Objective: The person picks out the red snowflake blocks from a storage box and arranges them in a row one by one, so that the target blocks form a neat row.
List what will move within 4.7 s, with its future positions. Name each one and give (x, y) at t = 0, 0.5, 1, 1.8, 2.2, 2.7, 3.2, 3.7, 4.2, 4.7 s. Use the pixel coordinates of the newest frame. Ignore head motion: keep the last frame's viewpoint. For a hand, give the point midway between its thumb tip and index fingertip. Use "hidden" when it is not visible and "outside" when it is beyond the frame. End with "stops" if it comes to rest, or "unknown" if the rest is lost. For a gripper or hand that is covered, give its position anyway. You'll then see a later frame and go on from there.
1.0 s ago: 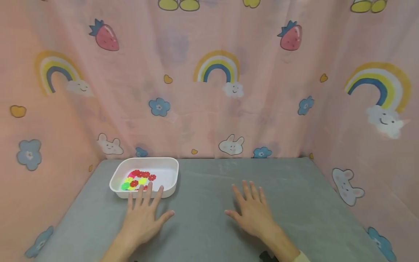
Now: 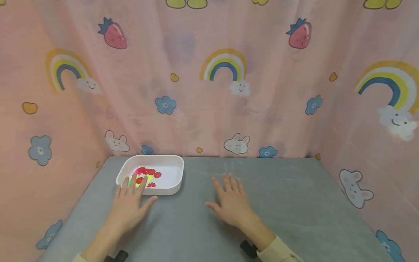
white plastic storage box: (151, 175) (151, 175) (151, 175) (152, 175) (156, 175) (165, 176) (176, 179) (189, 187) (194, 197) (191, 204)
left hand: (158, 187) (141, 178) (131, 171) (131, 172) (134, 173) (143, 176) (153, 179) (165, 186) (171, 196) (168, 201)
right hand: (216, 189) (205, 182) (194, 174) (184, 176) (188, 175) (198, 177) (212, 180) (226, 188) (230, 200) (228, 206)

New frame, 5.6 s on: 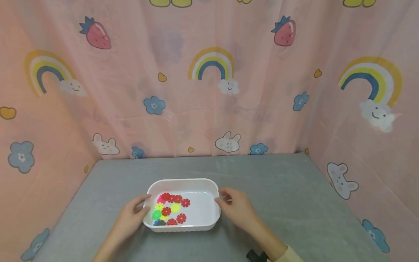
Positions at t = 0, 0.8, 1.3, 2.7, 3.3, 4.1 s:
right hand: (222, 195) (204, 195) (196, 200) (186, 219) (187, 217) (187, 210)

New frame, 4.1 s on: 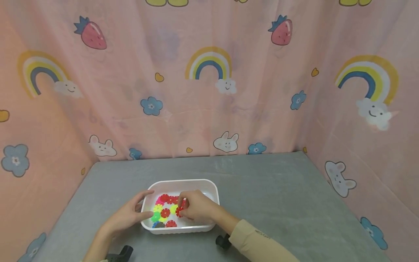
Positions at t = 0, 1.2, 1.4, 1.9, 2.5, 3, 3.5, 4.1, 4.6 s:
red snowflake block: (179, 212) (205, 177) (210, 173) (216, 177) (217, 181) stops
right hand: (186, 211) (212, 176) (216, 171) (222, 174) (225, 178) (225, 170) (211, 175) (195, 192) (190, 202)

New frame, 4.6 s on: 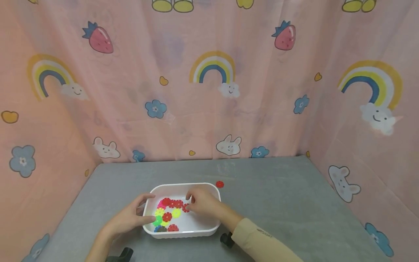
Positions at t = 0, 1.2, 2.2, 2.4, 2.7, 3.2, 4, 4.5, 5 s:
red snowflake block: (186, 208) (187, 208) (201, 194) (209, 187) (220, 180) (228, 180) (228, 184) stops
right hand: (193, 204) (193, 209) (207, 193) (214, 186) (225, 179) (233, 178) (235, 179) (236, 174) (222, 176)

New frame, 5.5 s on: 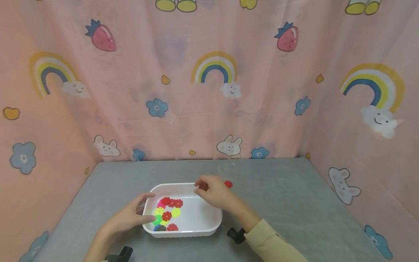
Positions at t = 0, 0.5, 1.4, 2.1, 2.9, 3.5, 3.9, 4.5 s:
red snowflake block: (172, 227) (172, 227) (172, 227) (174, 224) (186, 210) (203, 193) (215, 186) (229, 178)
right hand: (201, 189) (184, 211) (176, 226) (181, 221) (193, 208) (210, 191) (221, 183) (235, 176)

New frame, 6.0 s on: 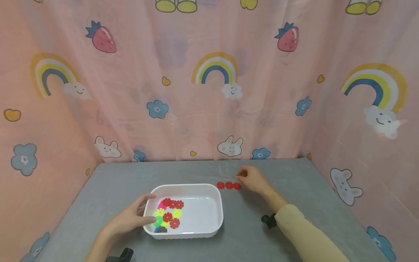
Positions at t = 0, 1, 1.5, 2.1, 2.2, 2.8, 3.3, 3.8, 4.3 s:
red snowflake block: (175, 223) (175, 223) (175, 223) (175, 223) (175, 223) (174, 223) (177, 220) (181, 215) (194, 204)
right hand: (242, 176) (206, 187) (190, 204) (179, 218) (179, 219) (180, 222) (184, 217) (187, 213) (200, 202)

